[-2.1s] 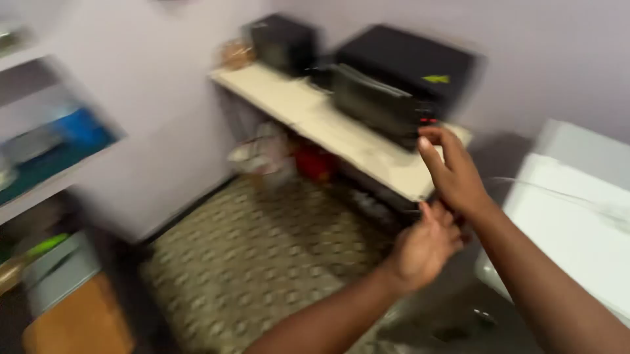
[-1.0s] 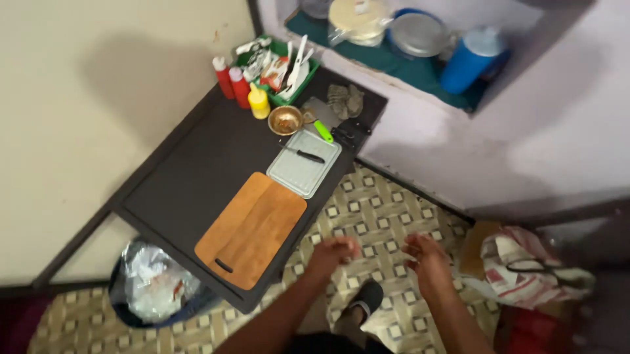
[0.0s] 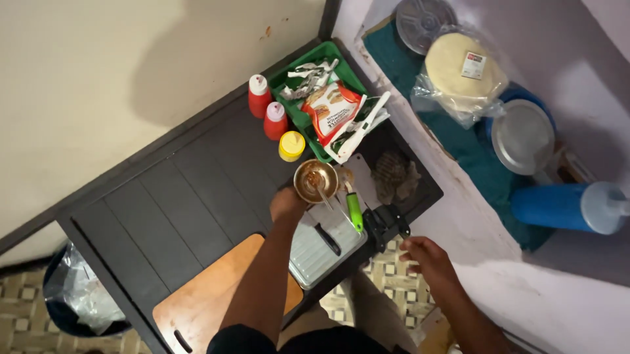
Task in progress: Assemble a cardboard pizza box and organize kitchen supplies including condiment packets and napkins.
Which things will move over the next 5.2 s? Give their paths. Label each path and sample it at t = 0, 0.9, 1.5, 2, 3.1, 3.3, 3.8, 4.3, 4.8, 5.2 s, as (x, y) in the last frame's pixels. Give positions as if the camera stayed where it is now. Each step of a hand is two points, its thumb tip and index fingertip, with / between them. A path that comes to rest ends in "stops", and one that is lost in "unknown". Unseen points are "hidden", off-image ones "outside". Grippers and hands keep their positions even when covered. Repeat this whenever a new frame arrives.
steel sauce bowl with spoon: (316, 181) (316, 181) (316, 181) (314, 179) (253, 148) stops
checked wiping cloth: (395, 176) (395, 176) (395, 176) (395, 176) (392, 179) (405, 154) (427, 219) (397, 178) (394, 189) (377, 139)
green-handled pizza cutter: (351, 202) (351, 202) (351, 202) (351, 202) (351, 202) (351, 202) (355, 192) (364, 182) (366, 191) (367, 189)
left hand: (310, 194)/(300, 195) (296, 204)/(285, 190) (289, 198)/(286, 199) (294, 183)/(290, 180) (299, 194)/(289, 192) (364, 210)/(349, 212) (377, 204)/(364, 212) (369, 193)/(370, 175) (375, 200)/(373, 200) (369, 196)/(372, 181)
right hand: (410, 243)/(405, 245) (379, 193)/(378, 192) (388, 194)/(386, 194) (383, 196)/(381, 195) (391, 182)/(392, 155) (411, 150)/(411, 130) (445, 218)/(428, 214) (407, 170)/(403, 156) (400, 178)/(378, 164) (394, 142)/(386, 124)

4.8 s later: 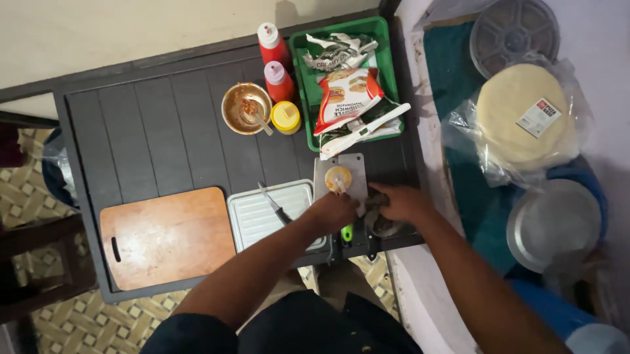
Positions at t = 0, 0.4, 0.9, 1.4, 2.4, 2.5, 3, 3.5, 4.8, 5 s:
checked wiping cloth: (380, 215) (385, 156) (403, 216) (410, 217) (294, 192) (271, 166) (239, 253) (244, 283) (11, 145) (61, 125)
small black-handled knife: (279, 210) (279, 210) (273, 210) (328, 204) hidden hidden (329, 202) stops
left hand: (346, 219)/(344, 217) (338, 212)/(350, 198) (288, 247)/(297, 232) (324, 231)/(328, 230) (247, 237)/(249, 212) (221, 239)/(223, 210) (216, 233)/(224, 209) (216, 240)/(231, 211) (160, 258)/(139, 202) (161, 258)/(148, 204)
right hand: (384, 209)/(371, 183) (394, 169)/(395, 146) (412, 231)/(420, 209) (420, 230)/(430, 210) (309, 202)/(302, 168) (287, 177)/(282, 152) (249, 241)/(249, 221) (251, 294)/(247, 276) (22, 139)/(5, 124) (77, 132)/(73, 108)

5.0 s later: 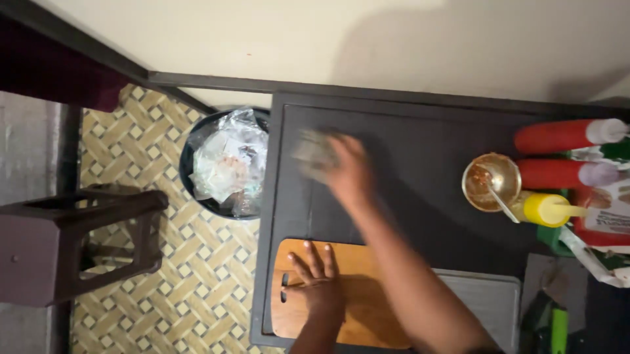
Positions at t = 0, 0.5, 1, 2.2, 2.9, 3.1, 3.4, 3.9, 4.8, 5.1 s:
checked wiping cloth: (315, 154) (267, 259) (313, 239) (279, 133) (433, 249) (425, 336) outside outside (625, 311) (618, 307)
left hand: (339, 316)/(327, 245) (353, 284)/(334, 256) (339, 287)/(331, 254) (352, 277)/(333, 240) (349, 325)/(331, 247) (352, 331)/(331, 253) (348, 330)/(328, 249) (415, 315)/(393, 284) outside outside
right hand: (318, 162)/(329, 137) (269, 258)/(260, 251) (338, 255)/(313, 241) (301, 142)/(286, 124) (434, 264)/(445, 242) outside/(431, 330) outside (622, 329)/outside (612, 346)/(627, 336) outside

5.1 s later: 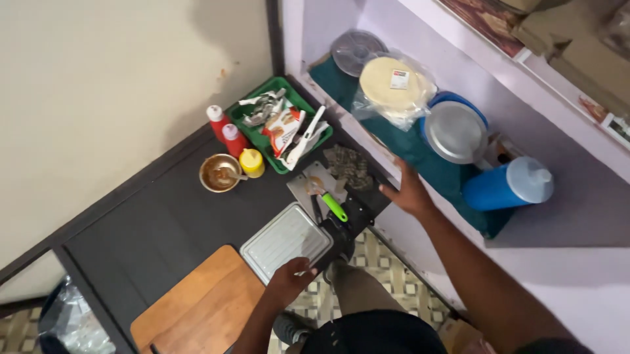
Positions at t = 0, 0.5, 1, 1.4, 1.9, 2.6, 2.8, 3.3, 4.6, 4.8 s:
white cardboard pizza box: hidden hidden hidden hidden outside outside outside outside (378, 103) (470, 194)
left hand: (314, 273)/(307, 263) (349, 227)/(345, 227) (380, 168)/(375, 171) (371, 181)/(366, 182) (292, 130)/(339, 111) (312, 158)/(366, 146) (385, 204)/(393, 173) (384, 120)/(374, 75) (321, 92)/(344, 88) (382, 155)/(404, 150)
right hand: (382, 188)/(398, 159) (390, 113)/(387, 84) (407, 104)/(404, 94) (386, 115)/(386, 89) (372, 99)/(372, 91) (457, 108)/(419, 93) (453, 123)/(427, 119) outside (481, 225)/(430, 206) outside

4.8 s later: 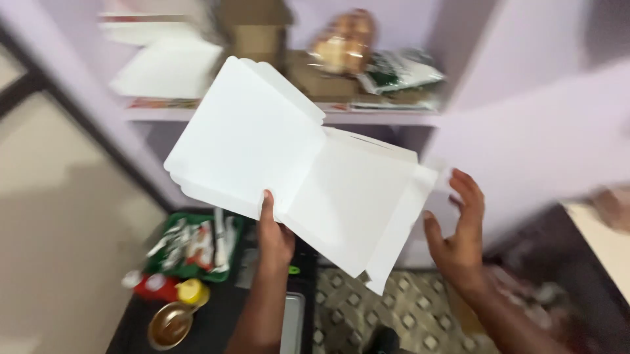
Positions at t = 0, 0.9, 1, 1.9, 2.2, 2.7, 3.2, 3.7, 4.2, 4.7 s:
white cardboard pizza box: (300, 172) outside outside hidden outside hidden outside hidden outside outside
left hand: (265, 193)/(280, 183) outside outside outside outside outside outside outside outside outside
right hand: (420, 217)/(431, 187) outside outside outside outside outside outside outside outside outside

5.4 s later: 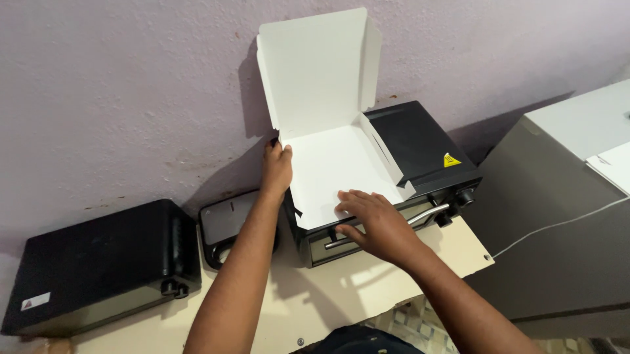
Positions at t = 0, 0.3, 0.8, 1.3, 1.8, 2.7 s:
white cardboard pizza box: (321, 132) (323, 133) (340, 139) (340, 139) hidden hidden
left hand: (288, 147)/(286, 140) (280, 147)/(272, 146) (255, 254)/(247, 250) outside outside unknown
right hand: (339, 230)/(342, 212) (400, 177)/(397, 165) (431, 212)/(427, 202) outside outside unknown

